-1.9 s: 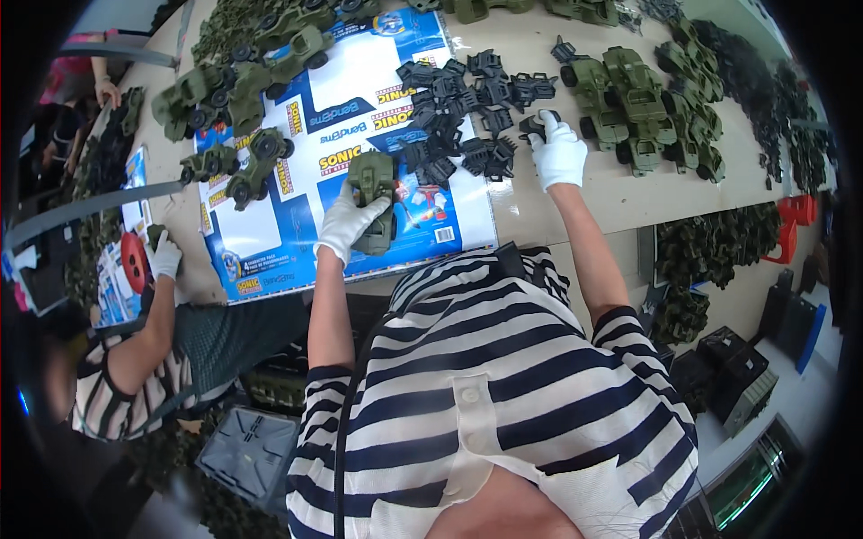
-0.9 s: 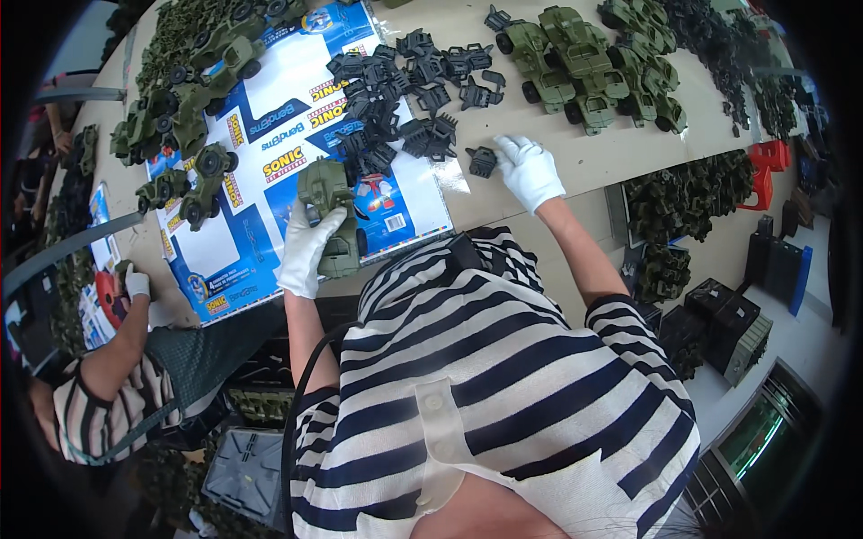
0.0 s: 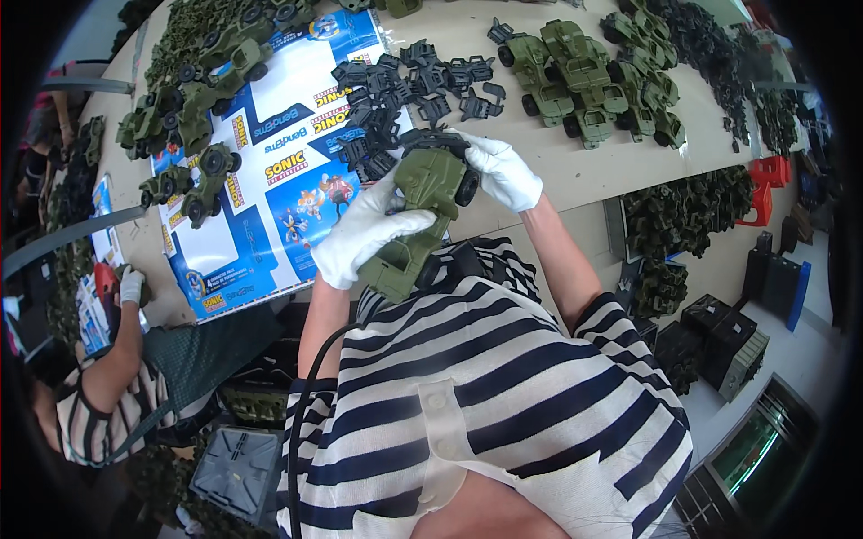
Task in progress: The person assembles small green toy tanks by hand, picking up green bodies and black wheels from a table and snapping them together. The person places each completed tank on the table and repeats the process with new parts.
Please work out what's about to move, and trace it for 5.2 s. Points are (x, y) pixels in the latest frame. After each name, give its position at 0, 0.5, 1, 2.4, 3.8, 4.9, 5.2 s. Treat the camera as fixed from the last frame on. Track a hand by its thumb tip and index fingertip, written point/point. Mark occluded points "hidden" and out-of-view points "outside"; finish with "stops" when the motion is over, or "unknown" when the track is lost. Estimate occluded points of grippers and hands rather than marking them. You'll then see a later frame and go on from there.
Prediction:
green toy jeep: (418, 220) (417, 219) (429, 211) (528, 126) (533, 132) stops
green toy jeep: (210, 183) (210, 183) (210, 183) (213, 174) (277, 214) (404, 219) (407, 221)
black plastic bumper: (436, 139) (436, 143) (428, 135) (498, 112) (492, 98) stops
black plastic bumper: (481, 102) (481, 102) (481, 102) (481, 102) (490, 210) (428, 145) (421, 143)
left hand: (431, 220)/(424, 163) (433, 217)/(421, 164) (442, 195)/(403, 139) (230, 179)/(210, 170) (281, 237)/(256, 187) (422, 228)/(395, 171) (427, 225)/(398, 171)
right hand: (468, 146)/(445, 133) (469, 153)/(444, 139) (453, 123)/(419, 136) (522, 161)/(549, 124) (490, 214)/(480, 171) (451, 151)/(425, 137) (455, 157)/(427, 140)

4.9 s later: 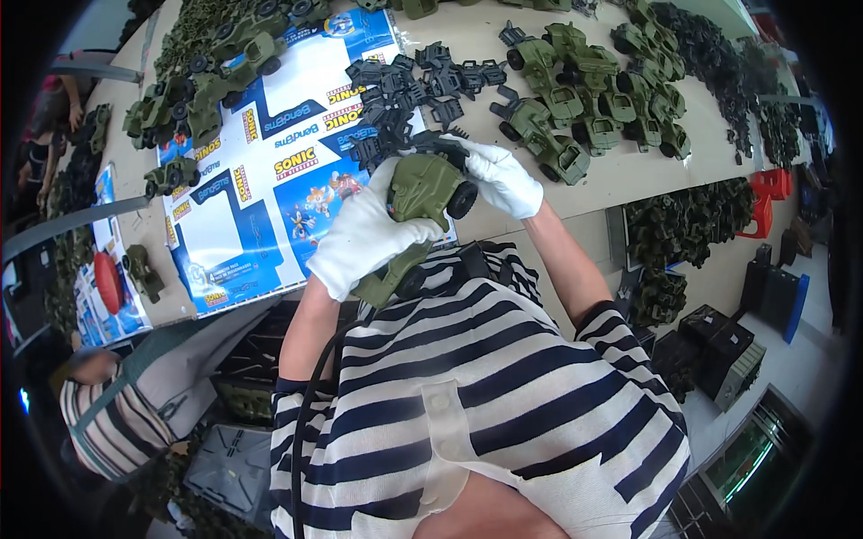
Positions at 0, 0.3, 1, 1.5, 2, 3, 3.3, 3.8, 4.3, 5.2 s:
green toy jeep: (415, 220) (418, 222) (433, 214) (437, 220) (580, 130) stops
green toy jeep: (204, 110) (204, 110) (204, 110) (204, 110) (204, 110) (204, 110) (204, 110) (209, 100) (302, 198) (337, 232)
black plastic bumper: (442, 147) (435, 144) (419, 142) (429, 151) hidden hidden hidden hidden hidden hidden
left hand: (435, 229)/(410, 171) (441, 226)/(412, 172) (416, 162)/(395, 127) (405, 156)/(420, 149) (364, 165)/(372, 163) (291, 161)/(298, 158) (238, 124)/(227, 125) (223, 100)/(183, 90) (265, 172)/(268, 185) (310, 218)/(317, 193)
right hand: (466, 154)/(439, 138) (469, 160)/(441, 142) (440, 133)/(412, 144) (435, 163)/(436, 146) (570, 76)/(576, 53) (478, 135)/(482, 132) (479, 136)/(481, 131) (476, 130)/(477, 114) (531, 80)/(533, 77) (475, 138)/(476, 126)

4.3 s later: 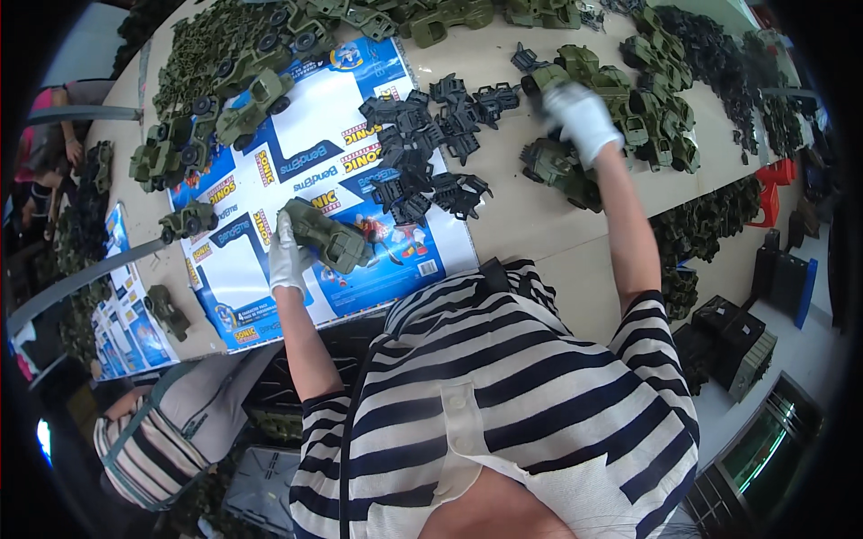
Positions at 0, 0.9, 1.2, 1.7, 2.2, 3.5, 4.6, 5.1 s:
green toy jeep: (325, 234) (365, 271) (353, 249) (350, 249) (360, 259) (416, 279) (451, 275) (458, 274)
black plastic bumper: hidden (488, 165) (497, 196) (491, 207) (492, 209) (425, 201) (427, 211) (436, 208)
left hand: (286, 214)/(288, 223) (337, 259)/(342, 235) (352, 236)/(300, 233) (361, 232)/(328, 215) (374, 246)/(332, 229) (432, 279)/(394, 231) (445, 254)/(404, 198) (434, 225)/(428, 205)
right hand: (547, 111)/(548, 106) (493, 172)/(493, 158) (511, 207)/(493, 186) (489, 214)/(502, 185) (513, 212)/(487, 205) (446, 213)/(426, 190) (449, 197)/(421, 198) (454, 211)/(441, 200)

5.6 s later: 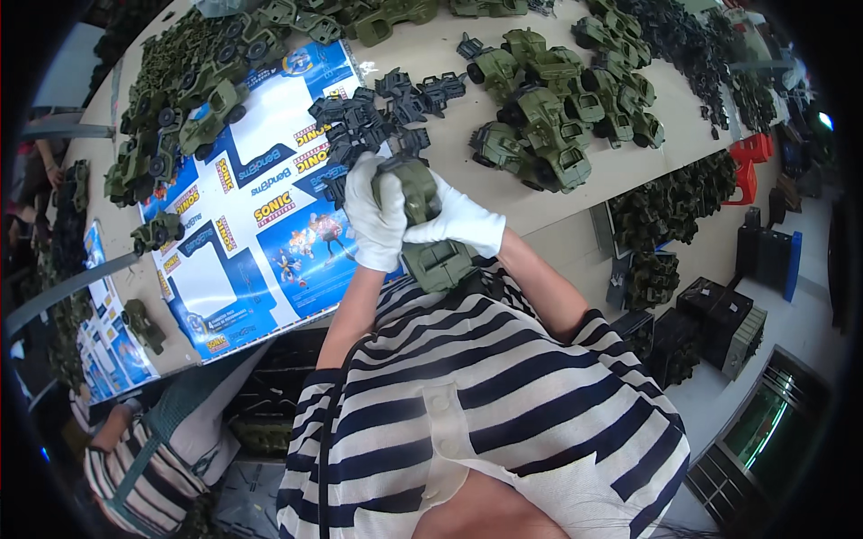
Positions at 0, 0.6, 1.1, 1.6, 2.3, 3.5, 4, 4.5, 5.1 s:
green toy jeep: (425, 226) (424, 208) (557, 88) (607, 52) hidden hidden hidden hidden hidden
green toy jeep: (158, 232) (158, 232) (158, 232) (150, 231) (273, 237) (340, 261) (375, 277) (379, 273) (380, 270)
black plastic bumper: (395, 164) (412, 206) hidden hidden hidden hidden hidden hidden hidden
black plastic bumper: hidden hidden hidden (431, 140) (428, 139) (447, 187) (397, 192) (400, 187) (401, 181)
left hand: (386, 175)/(375, 162) (413, 196)/(412, 150) (393, 188)/(398, 172) (155, 208)/(159, 229) (273, 266)/(271, 244) (351, 285)/(314, 232) (393, 270)/(367, 224) (397, 264)/(365, 218) (403, 253)/(374, 217)
right hand: (405, 233)/(409, 168) (444, 220)/(447, 172) (558, 109)/(586, 65) (609, 83)/(628, 64) (428, 163)/(423, 150) (446, 206)/(450, 178) (415, 207)/(393, 192) (419, 204)/(400, 188) (420, 211)/(399, 183)

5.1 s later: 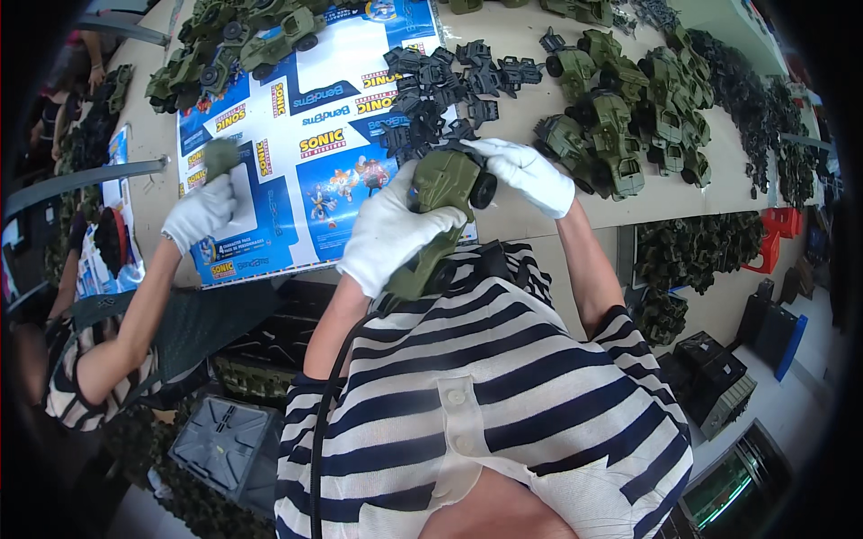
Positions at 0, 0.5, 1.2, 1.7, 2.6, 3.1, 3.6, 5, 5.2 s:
green toy jeep: (436, 218) (466, 221) (563, 130) (642, 72) hidden hidden hidden hidden hidden
green toy jeep: (220, 162) (220, 162) (220, 162) (280, 114) (311, 190) (334, 202) (408, 199) (507, 191) (542, 187)
black plastic bumper: hidden hidden hidden (485, 110) (500, 144) (502, 132) (443, 134) hidden hidden
left hand: (456, 211)/(432, 170) (457, 170)/(435, 122) (409, 131)/(386, 105) (270, 132)/(261, 116) (326, 187)/(281, 172) (346, 202)/(330, 172) (425, 208)/(419, 160) (474, 137)/(467, 127) (507, 160)/(489, 138)
right hand: (483, 174)/(465, 144) (460, 175)/(467, 122) (596, 91)/(587, 77) (667, 67)/(678, 56) (518, 173)/(509, 153) (495, 152)/(502, 124) (466, 145)/(438, 131) (480, 157)/(512, 137) (511, 206)/(544, 155)

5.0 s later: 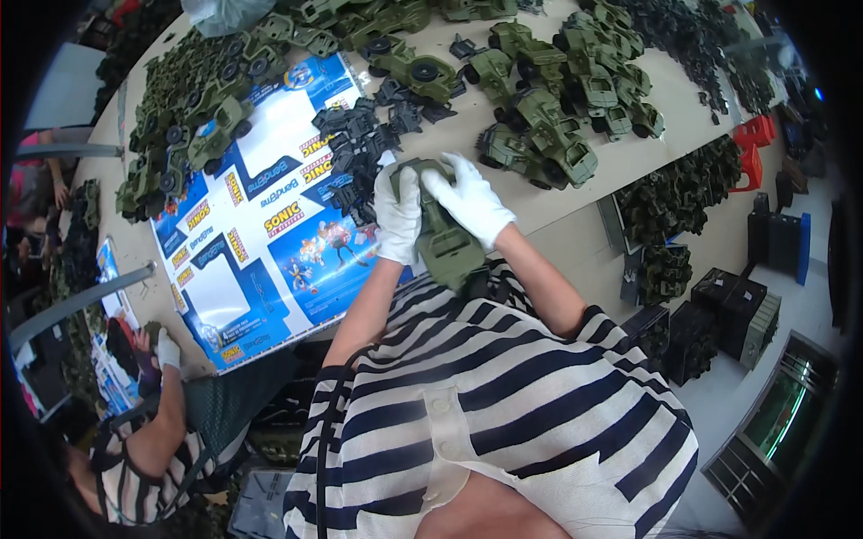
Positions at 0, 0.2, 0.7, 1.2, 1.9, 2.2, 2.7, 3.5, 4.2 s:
green toy jeep: (440, 226) (480, 206) (496, 156) (480, 155) stops
green toy jeep: (218, 133) (218, 133) (218, 133) (223, 127) (290, 235) (284, 252) (284, 260) (348, 251) (371, 260)
green toy jeep: (411, 71) (411, 71) (411, 71) (409, 65) (588, 16) hidden hidden hidden hidden
black plastic bumper: hidden hidden hidden (405, 185) (405, 185) (405, 185) (407, 191) (404, 189) (381, 185)
left hand: (412, 175)/(406, 166) (454, 183)/(433, 166) (428, 199)/(426, 195) (226, 151)/(207, 123) (269, 240)/(271, 223) (263, 252)/(238, 265) (286, 249)/(256, 242) (367, 243)/(338, 208) (385, 251)/(372, 207)
right hand: (420, 195)/(450, 161) (468, 226)/(487, 166) (498, 175)/(508, 142) (425, 97)/(453, 46) (583, 32)/(607, 10) (440, 154)/(446, 129) (423, 196)/(413, 153) (419, 208)/(420, 168) (406, 189)/(382, 184)

